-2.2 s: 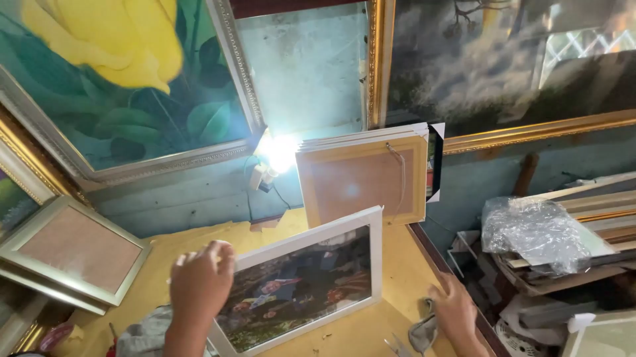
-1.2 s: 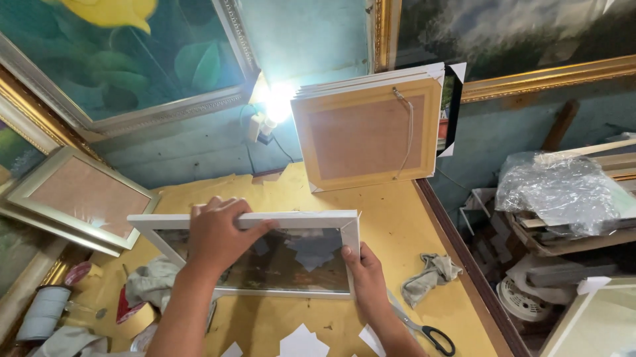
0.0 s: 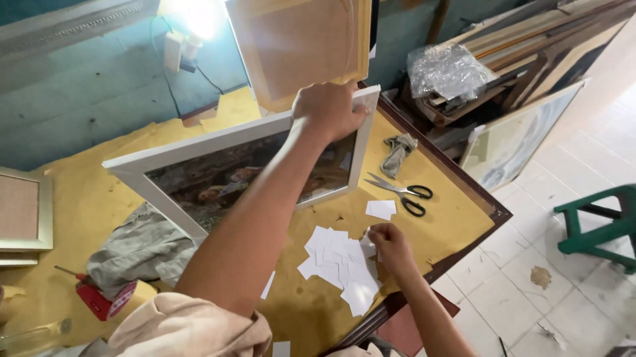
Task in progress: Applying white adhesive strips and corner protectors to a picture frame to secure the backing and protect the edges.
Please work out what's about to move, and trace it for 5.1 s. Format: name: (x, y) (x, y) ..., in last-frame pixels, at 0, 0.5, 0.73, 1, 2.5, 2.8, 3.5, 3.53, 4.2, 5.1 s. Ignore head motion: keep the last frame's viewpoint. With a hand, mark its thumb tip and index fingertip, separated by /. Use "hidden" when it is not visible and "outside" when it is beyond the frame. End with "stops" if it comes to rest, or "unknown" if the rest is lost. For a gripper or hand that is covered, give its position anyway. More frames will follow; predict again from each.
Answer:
white picture frame with photo: (248, 167) (256, 174) (267, 172) (286, 169) hidden (267, 158) (277, 154) (277, 155) (310, 160) (314, 167)
metal stapler with blue tips: hidden hidden hidden (156, 341) (156, 341) (144, 350) (383, 244) (389, 241) (432, 205) (432, 205)
left hand: (366, 113)/(353, 99) (382, 118)/(357, 90) (385, 117)/(359, 95) (389, 122)/(360, 87) outside/(135, 338) outside/(126, 346) (363, 247)/(367, 239) (369, 243)/(371, 235) (396, 77)/(364, 120) (417, 72)/(373, 120)
right hand: (367, 234)/(370, 229) (356, 284)/(350, 261) (357, 264)/(353, 246) (367, 274)/(351, 249) unknown

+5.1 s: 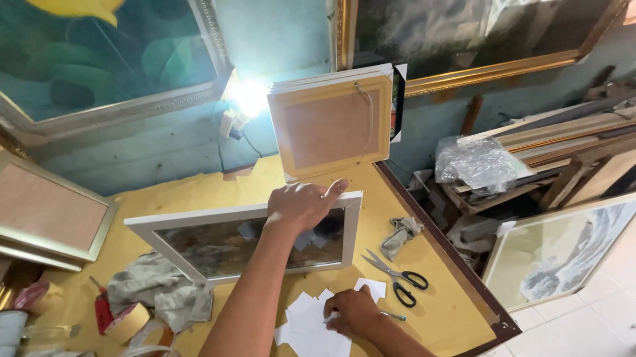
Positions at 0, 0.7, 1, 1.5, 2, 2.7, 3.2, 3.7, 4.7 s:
white picture frame with photo: (253, 241) (265, 234) (270, 230) (268, 224) (268, 218) (265, 219) (264, 219) (261, 218) (257, 218)
white paper corner piece: hidden (363, 262) (370, 224) (386, 228) (350, 184) (350, 184) (345, 182) (366, 203) (344, 185)
left hand: (345, 180)/(324, 209) (338, 204)/(345, 195) (348, 200)/(337, 199) (338, 197)/(345, 190) (346, 189)/(348, 183) (357, 185)/(345, 182) (353, 182)/(351, 180) (347, 191)/(341, 165) (315, 141)/(334, 147)
right hand: (331, 329)/(331, 320) (368, 247)/(367, 253) (382, 223)/(381, 215) (383, 215)/(382, 216) (356, 192)/(358, 181) (356, 190)/(356, 182) (352, 186)/(349, 193) (383, 163)/(369, 174) (350, 191)/(357, 187)

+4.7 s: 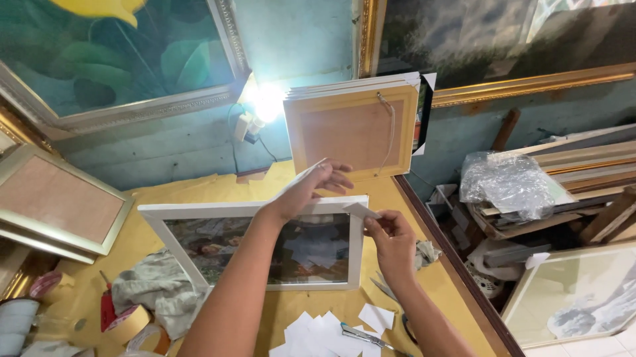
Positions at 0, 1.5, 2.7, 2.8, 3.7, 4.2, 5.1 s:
white picture frame with photo: (260, 246) (263, 249) (265, 247) (264, 248) (260, 247) (251, 257) (236, 322)
metal stapler with blue tips: (374, 340) (374, 340) (374, 340) (374, 340) (374, 340) (355, 332) (401, 305)
white paper corner piece: (361, 211) (355, 205) (358, 202) (358, 202) (358, 207) (358, 220) (379, 329)
left hand: (330, 166)/(351, 170) (356, 208)/(349, 207) (363, 207)/(347, 204) (362, 206)/(348, 204) (359, 207)/(365, 203) (359, 221)/(349, 227) (372, 329)/(373, 319)
right hand: (366, 219)/(375, 215) (363, 214)/(369, 214) (354, 232)/(373, 204) (359, 229)/(372, 205) (358, 217)/(357, 211) (350, 346)/(354, 327) (397, 326)/(380, 287)

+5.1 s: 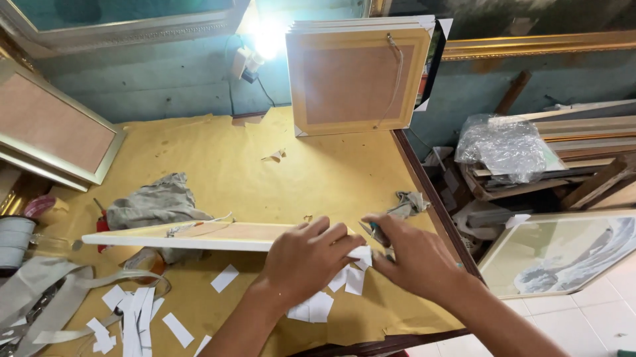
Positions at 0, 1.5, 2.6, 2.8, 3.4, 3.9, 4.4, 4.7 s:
white picture frame with photo: (224, 238) (227, 259) (251, 203) (251, 198) (252, 190) (254, 189) stops
metal stapler with blue tips: (383, 236) (383, 274) (395, 179) (390, 171) (380, 150) (392, 156) (384, 154) (377, 162)
white paper corner piece: (360, 256) (357, 286) (355, 187) (355, 184) (353, 176) (355, 170) (351, 161) (351, 165)
left hand: (353, 255)/(355, 245) (345, 280)/(353, 272) (351, 195)/(340, 186) (346, 188)/(340, 185) (346, 176)/(338, 171) (350, 170)/(340, 165) (347, 166)/(340, 161) (347, 165)/(340, 156)
right hand: (377, 256)/(365, 221) (364, 282)/(361, 263) (357, 184)/(366, 187) (360, 178)/(362, 179) (360, 166)/(359, 168) (371, 156)/(362, 162) (353, 165)/(365, 156) (353, 164)/(350, 152)

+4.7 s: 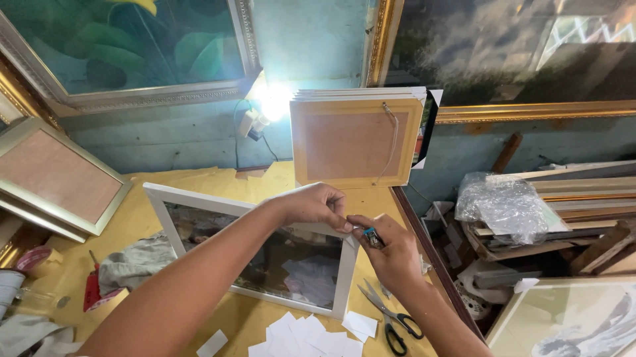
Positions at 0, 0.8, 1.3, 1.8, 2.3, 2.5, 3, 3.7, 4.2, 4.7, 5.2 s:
white picture frame with photo: (258, 252) (256, 255) (255, 260) (239, 278) (231, 301) (229, 311) (222, 318) (250, 277) (305, 238) (311, 229) (241, 231)
metal stapler with blue tips: (378, 244) (385, 244) (384, 234) (364, 276) (352, 309) (349, 326) (351, 336) (369, 266) (427, 233) (402, 257) (383, 276)
white paper corner piece: (353, 232) (355, 239) (356, 251) (350, 292) (347, 329) (346, 343) (337, 352) (351, 266) (404, 231) hidden hidden
left hand: (349, 232)/(342, 222) (350, 239)/(351, 232) (348, 250)/(353, 238) (344, 293)/(345, 283) (337, 325)/(340, 320) (334, 342)/(338, 334) (334, 356)/(316, 341) (302, 289)/(293, 271) (220, 195)/(156, 175) (299, 162)/(267, 151) (285, 190)/(258, 174)
right hand: (354, 232)/(352, 219) (354, 240)/(357, 235) (385, 230)/(379, 235) (350, 298)/(345, 262) (340, 330)/(333, 296) (340, 346)/(331, 314) outside/(330, 330) (344, 266)/(343, 254) (414, 226)/(403, 222) unknown

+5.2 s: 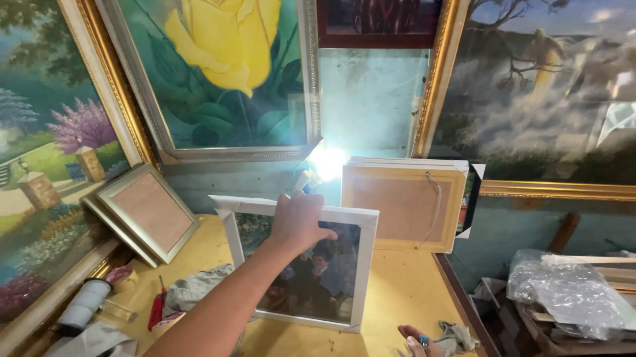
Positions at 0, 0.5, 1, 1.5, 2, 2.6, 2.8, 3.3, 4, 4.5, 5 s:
white picture frame with photo: (298, 266) (290, 254) (286, 248) (284, 253) (293, 258) (320, 264) (322, 264) (315, 259) (311, 256) stops
metal stapler with blue tips: (424, 344) (363, 355) outside outside (386, 351) (424, 285) (409, 278) (397, 261) (401, 258) (372, 253) (404, 238)
white paper corner piece: hidden hidden hidden outside outside (389, 260) (380, 249) (378, 223) (381, 215) (378, 207) (378, 210)
left hand: (339, 235)/(318, 220) (341, 231)/(318, 208) (343, 224)/(322, 191) (340, 228)/(318, 198) (350, 221)/(319, 218) (381, 191)/(351, 229) (389, 188)/(378, 222) (384, 232)/(371, 220) (382, 220)/(360, 218) (381, 210)/(359, 213) (382, 212)/(371, 202)
right hand: (412, 339)/(407, 326) (349, 353)/(353, 355) outside outside/(332, 355) (375, 356)/outside (403, 266)/(403, 267) (389, 258)/(392, 257) (387, 238)/(393, 247) (389, 241)/(394, 239) (364, 248)/(387, 216) (381, 224)/(392, 211)

